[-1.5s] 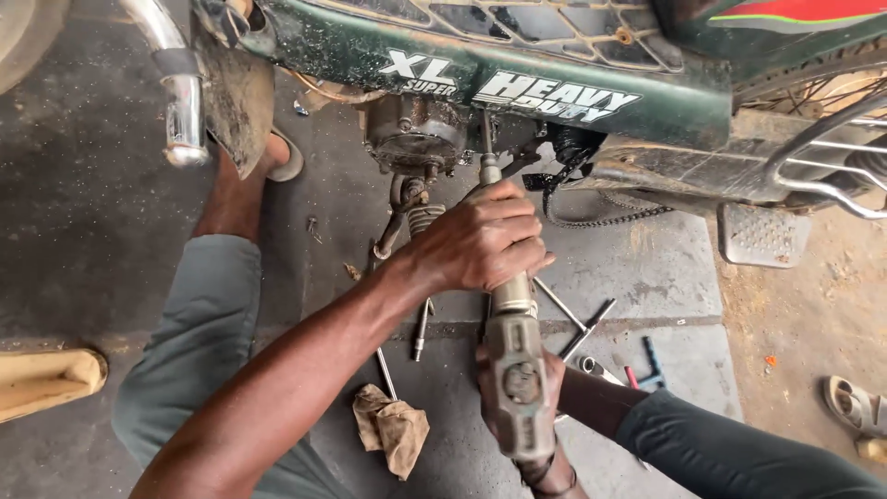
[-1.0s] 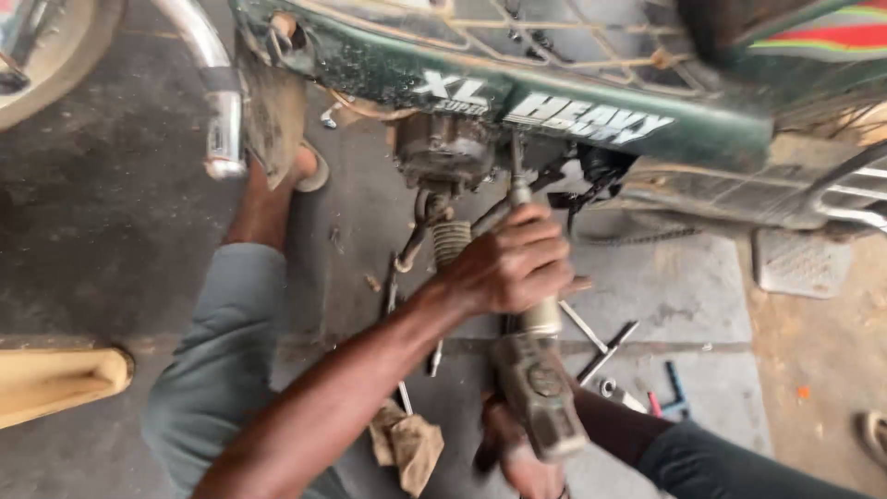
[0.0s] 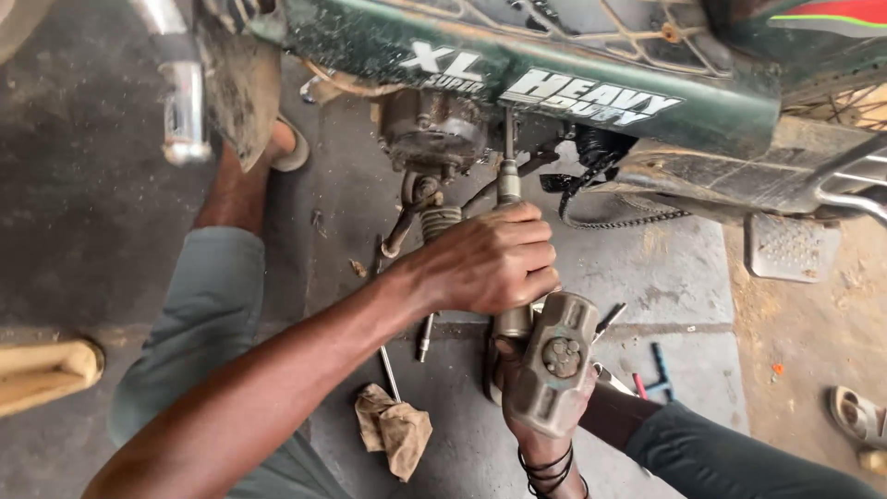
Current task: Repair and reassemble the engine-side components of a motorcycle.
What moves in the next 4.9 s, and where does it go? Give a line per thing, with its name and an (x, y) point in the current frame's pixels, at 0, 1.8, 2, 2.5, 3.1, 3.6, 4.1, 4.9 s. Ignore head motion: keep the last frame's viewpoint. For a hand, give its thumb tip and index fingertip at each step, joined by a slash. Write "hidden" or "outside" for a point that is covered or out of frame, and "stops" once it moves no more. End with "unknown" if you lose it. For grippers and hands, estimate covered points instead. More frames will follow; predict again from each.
steel impact driver: (511, 236) (520, 235) (510, 232) (539, 343) (536, 385) (532, 342) (565, 253) (574, 238)
short sledge hammer: (549, 363) (533, 369) (521, 368) (466, 452) (480, 467) (458, 420) stops
left hand: (545, 268)/(526, 275) (562, 270)/(547, 263) (548, 265)/(540, 263) (591, 378)/(587, 383) (572, 430)/(570, 435) (538, 349)/(522, 275) (544, 265)/(534, 241) (546, 257)/(533, 238)
right hand: (506, 352)/(528, 348) (584, 352)/(547, 333) (526, 360)/(531, 346) (460, 366)/(470, 369) (498, 409)/(488, 362) (538, 341)/(518, 325) (581, 271)/(572, 236) (590, 252)/(572, 222)

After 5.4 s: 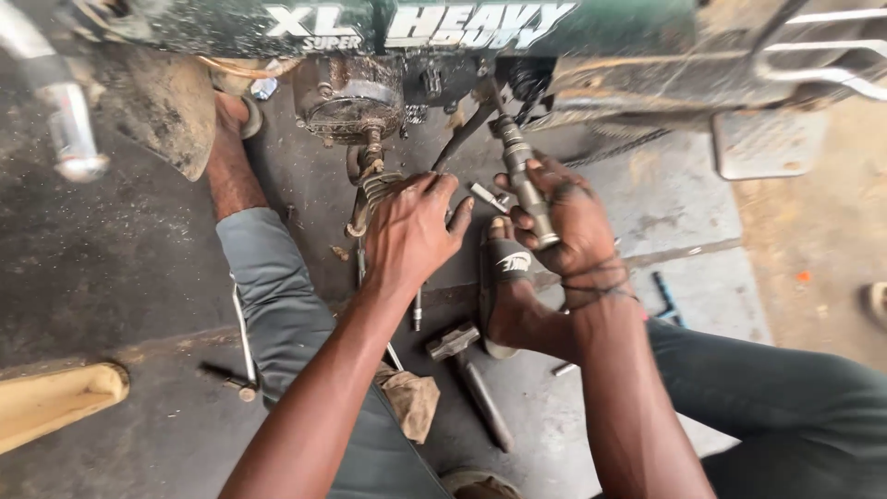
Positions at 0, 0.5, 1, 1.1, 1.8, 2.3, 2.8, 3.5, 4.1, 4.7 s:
steel impact driver: (520, 169) (482, 154) (529, 161) (523, 155) (531, 157) (520, 147) (520, 150) (529, 163) (521, 144) (517, 133)
short sledge hammer: (470, 377) (470, 377) (470, 377) (469, 355) (585, 358) (584, 363) (558, 354) (584, 369) (569, 263) (581, 323)
left hand: (468, 197)/(450, 182) (500, 179)/(501, 185) (567, 158)/(559, 165) (562, 154)/(553, 163) (570, 160)/(553, 169) (557, 148)/(550, 156) (553, 158)/(544, 164) (551, 161)/(543, 165) (554, 128)/(541, 148) (553, 132)/(542, 139)
right hand: (539, 166)/(528, 154) (492, 140)/(481, 144) (479, 322)/(491, 313) (456, 351)/(477, 324) (529, 316)/(534, 304) (702, 125)/(653, 133) (696, 126)/(643, 134) (692, 127)/(673, 132) (535, 234)/(541, 226) (588, 276)/(586, 254)

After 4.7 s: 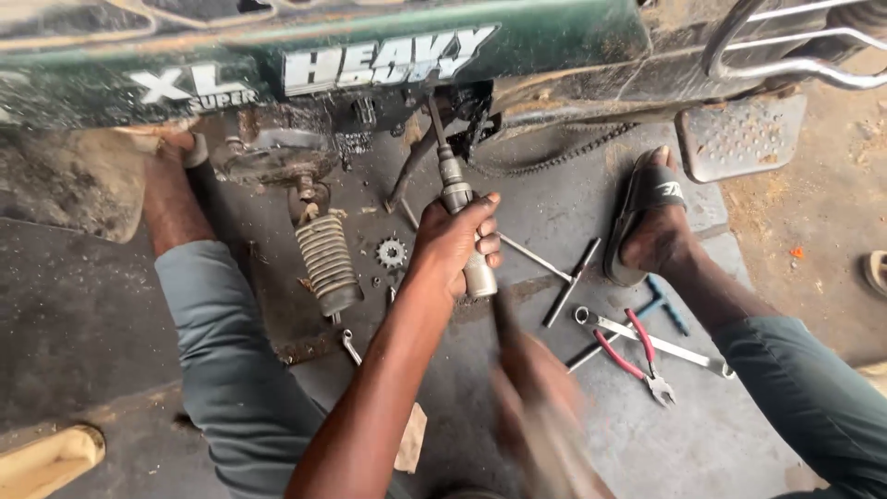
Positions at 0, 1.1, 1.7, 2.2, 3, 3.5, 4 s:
steel impact driver: (459, 201) (468, 217) (463, 214) (465, 212) (433, 285) (455, 264) (497, 271)
short sledge hammer: (541, 409) (506, 372) stops
left hand: (497, 197)/(487, 203) (440, 183)/(477, 185) (466, 185)/(473, 182) (462, 178)/(465, 174) (433, 282)/(431, 266) (453, 281)/(435, 253) (360, 279)/(349, 271)
right hand: (533, 369)/(532, 342) (492, 305)/(483, 306) (486, 281)/(471, 268) (480, 277)/(486, 236) (437, 326)/(447, 319) (469, 297)/(460, 306) (513, 292)/(508, 298)

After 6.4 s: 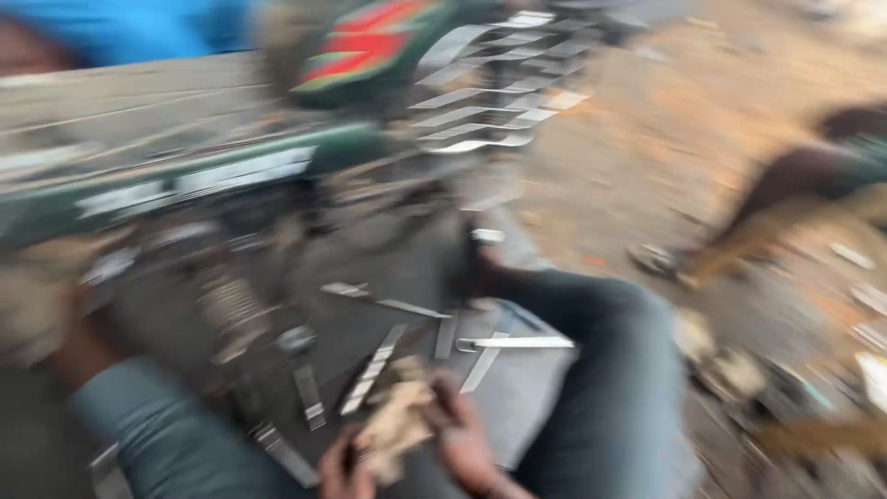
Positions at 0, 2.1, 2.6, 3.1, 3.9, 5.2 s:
dirty beige rag: (394, 421) (410, 402) (448, 391) (441, 416) (444, 389) (309, 487)
slim ring spanner: (287, 456) (287, 456) (287, 456) (287, 456) (287, 456) (282, 356)

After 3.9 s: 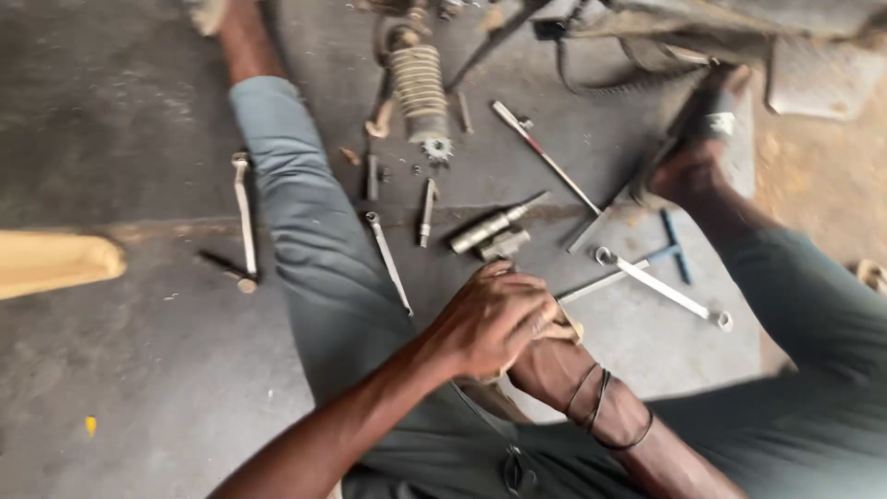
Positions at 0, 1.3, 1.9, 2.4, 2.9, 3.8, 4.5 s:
dirty beige rag: (547, 330) (390, 332) stops
slim ring spanner: (389, 263) (439, 221) (473, 68) (462, 76) (440, 59) (415, 141) (473, 89)
left hand: (549, 320)/(550, 308) (340, 235)/(355, 223) (373, 100)/(369, 106) (385, 89)/(381, 84) (389, 90)/(395, 92) (377, 122)/(370, 110) (429, 109)/(376, 77)
right hand: (510, 354)/(493, 335) (398, 258)/(380, 231) (524, 56)/(509, 51) (467, 68)/(471, 61) (406, 22)/(407, 14) (420, 165)/(392, 158) (511, 80)/(501, 79)

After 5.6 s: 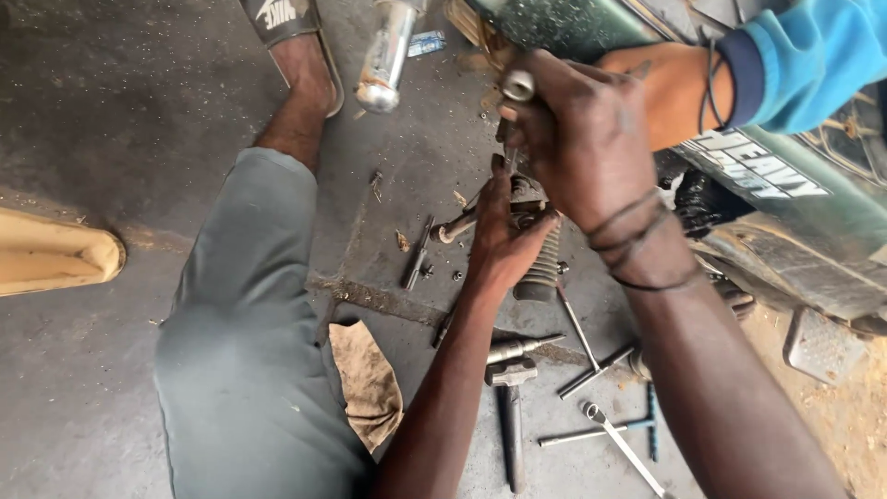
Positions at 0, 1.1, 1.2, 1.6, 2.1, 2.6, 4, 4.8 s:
slim ring spanner: (511, 132) (759, 257) (761, 250) (817, 251) (827, 230) (870, 230) outside (648, 171)
left hand: (566, 209)/(495, 156) (709, 190)/(694, 199) (703, 193)/(689, 206) (692, 194)/(691, 209) (697, 190)/(696, 207) (725, 203)/(720, 216) (843, 198)/(857, 180) (597, 197)/(612, 181)
right hand: (509, 98)/(505, 88) (816, 303)/(802, 290) (831, 304)/(816, 292) outside outside outside outside (656, 195)/(654, 167)

